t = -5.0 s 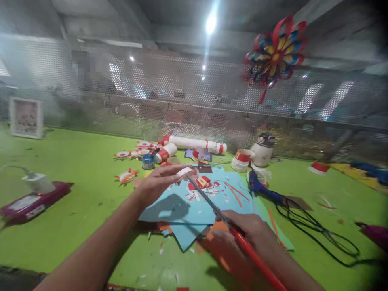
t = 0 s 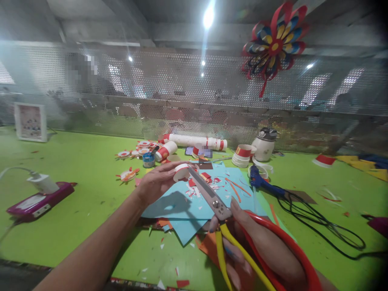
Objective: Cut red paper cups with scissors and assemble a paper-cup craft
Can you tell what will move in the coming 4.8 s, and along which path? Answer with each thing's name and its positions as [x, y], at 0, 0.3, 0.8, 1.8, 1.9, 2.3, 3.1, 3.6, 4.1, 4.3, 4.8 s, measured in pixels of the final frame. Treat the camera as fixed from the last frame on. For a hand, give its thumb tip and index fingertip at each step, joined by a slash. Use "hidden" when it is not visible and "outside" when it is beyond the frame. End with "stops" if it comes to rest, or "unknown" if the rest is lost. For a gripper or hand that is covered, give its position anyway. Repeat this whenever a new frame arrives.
right hand: [231, 204]/[210, 233] [224, 206]/[208, 236] [227, 207]/[203, 232] [211, 222]/[208, 231] [211, 224]/[209, 233] [210, 223]/[209, 232] [212, 222]/[217, 239] [211, 224]/[214, 236] [210, 224]/[212, 234] [210, 223]/[209, 230] [210, 223]/[209, 228]

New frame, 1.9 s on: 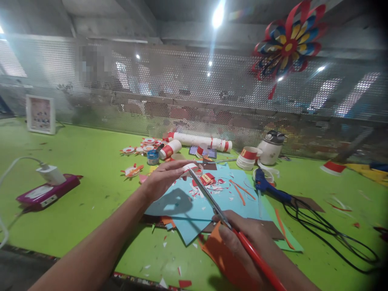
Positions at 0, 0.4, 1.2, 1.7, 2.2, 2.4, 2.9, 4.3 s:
left hand: [184, 171]/[195, 162] [184, 171]/[196, 164] [184, 172]/[196, 163] [184, 171]/[194, 163] [185, 172]/[194, 162] [185, 171]/[195, 162] [186, 173]/[196, 163] [193, 179]/[196, 156]
right hand: [217, 225]/[213, 235] [216, 225]/[213, 234] [219, 223]/[222, 241] [217, 225]/[219, 238] [215, 226]/[217, 236] [216, 224]/[213, 231] [216, 224]/[213, 229] [228, 225]/[216, 207]

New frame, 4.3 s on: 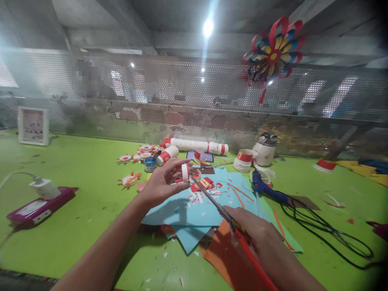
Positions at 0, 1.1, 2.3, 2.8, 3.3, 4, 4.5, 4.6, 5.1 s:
large scissors with red and yellow handles: [233, 226] [234, 227] [239, 230] [239, 234] [237, 237] stops
white cut paper cup bottom: [185, 172] [188, 175] [182, 175] [183, 184] [182, 190] stops
left hand: [191, 185]/[192, 162] [194, 188]/[195, 164] [176, 169]/[192, 171] [181, 176]/[191, 184] [180, 180]/[188, 190] [180, 180]/[190, 192] stops
right hand: [227, 229]/[215, 212] [229, 230]/[218, 213] [242, 249]/[230, 233] [242, 257]/[228, 256] [239, 251]/[223, 237] [237, 246]/[221, 256] [233, 243]/[219, 258] stops

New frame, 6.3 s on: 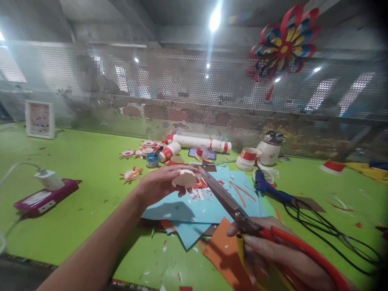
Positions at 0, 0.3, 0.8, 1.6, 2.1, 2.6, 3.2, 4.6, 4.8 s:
large scissors with red and yellow handles: [247, 226] [242, 229] [242, 213] [249, 211] [250, 210] [247, 205] [249, 204] [252, 211] [251, 210]
white cut paper cup bottom: [185, 179] [188, 177] [187, 188] [191, 189] [194, 188] [194, 187] [194, 188] [192, 194] [192, 194]
left hand: [180, 172]/[197, 172] [185, 185]/[198, 167] [184, 174]/[196, 189] [189, 176]/[200, 191] [189, 177]/[204, 187] [189, 176]/[206, 185] [190, 175]/[204, 188] [194, 178]/[203, 195] [194, 178]/[202, 197]
right hand: [251, 239]/[237, 241] [236, 240]/[227, 230] [254, 216]/[237, 198] [254, 214]/[240, 196] [256, 208]/[242, 193] [254, 204]/[240, 189] [257, 203]/[242, 189] [262, 209]/[244, 195] [260, 209]/[243, 196]

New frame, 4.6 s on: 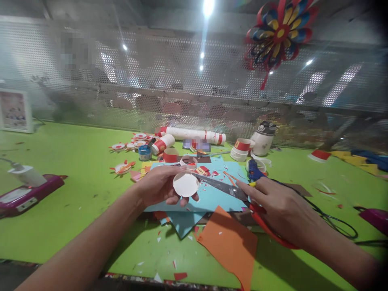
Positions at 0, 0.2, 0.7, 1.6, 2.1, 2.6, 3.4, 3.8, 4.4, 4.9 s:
large scissors with red and yellow handles: [245, 198] [245, 197] [243, 202] [249, 197] [239, 219] [245, 230] [246, 233] [248, 234] [248, 226] [256, 214]
white cut paper cup bottom: [186, 184] [185, 184] [185, 183] [185, 186] [190, 167] [191, 168] [193, 172] [191, 173] [192, 174] [187, 184]
left hand: [187, 169]/[197, 185] [187, 168]/[196, 187] [186, 168]/[197, 184] [187, 171]/[200, 182] [193, 172]/[199, 160] [192, 176]/[200, 161] [191, 180]/[200, 164] [192, 182]/[199, 169] [193, 180]/[201, 171] [184, 175]/[200, 177]
right hand: [255, 196]/[238, 183] [253, 196]/[237, 184] [244, 205]/[233, 191] [245, 201]/[235, 192] [228, 225]/[224, 222] [234, 238]/[228, 232] [232, 242]/[237, 248] [235, 242]/[233, 243] [242, 231]/[248, 258] [276, 219]/[249, 200]

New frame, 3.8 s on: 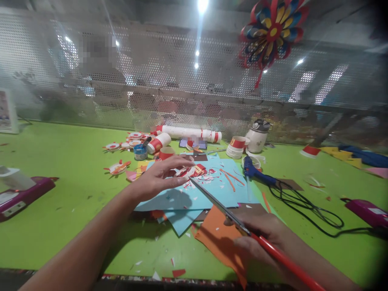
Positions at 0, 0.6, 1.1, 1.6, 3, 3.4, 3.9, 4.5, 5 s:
large scissors with red and yellow handles: [244, 229] [244, 221] [251, 208] [249, 208] [250, 204] [251, 206] [249, 188] [248, 201] [236, 207]
white cut paper cup bottom: [187, 171] [188, 172] [183, 182] [185, 187] [184, 189] [182, 190] [180, 190] [184, 172] [184, 163]
left hand: [188, 180]/[196, 167] [189, 178]/[197, 169] [180, 173]/[197, 175] [183, 173]/[196, 187] [187, 172]/[196, 192] [188, 174]/[192, 192] [187, 173]/[197, 188] [178, 173]/[190, 160] [190, 178]/[190, 151]
right hand: [231, 236]/[230, 237] [238, 225]/[244, 252] [270, 213]/[245, 196] [272, 216]/[241, 198] [263, 204]/[245, 192] [264, 203]/[242, 196] [256, 188]/[243, 175] [250, 208]/[249, 225] [229, 207]/[222, 206]

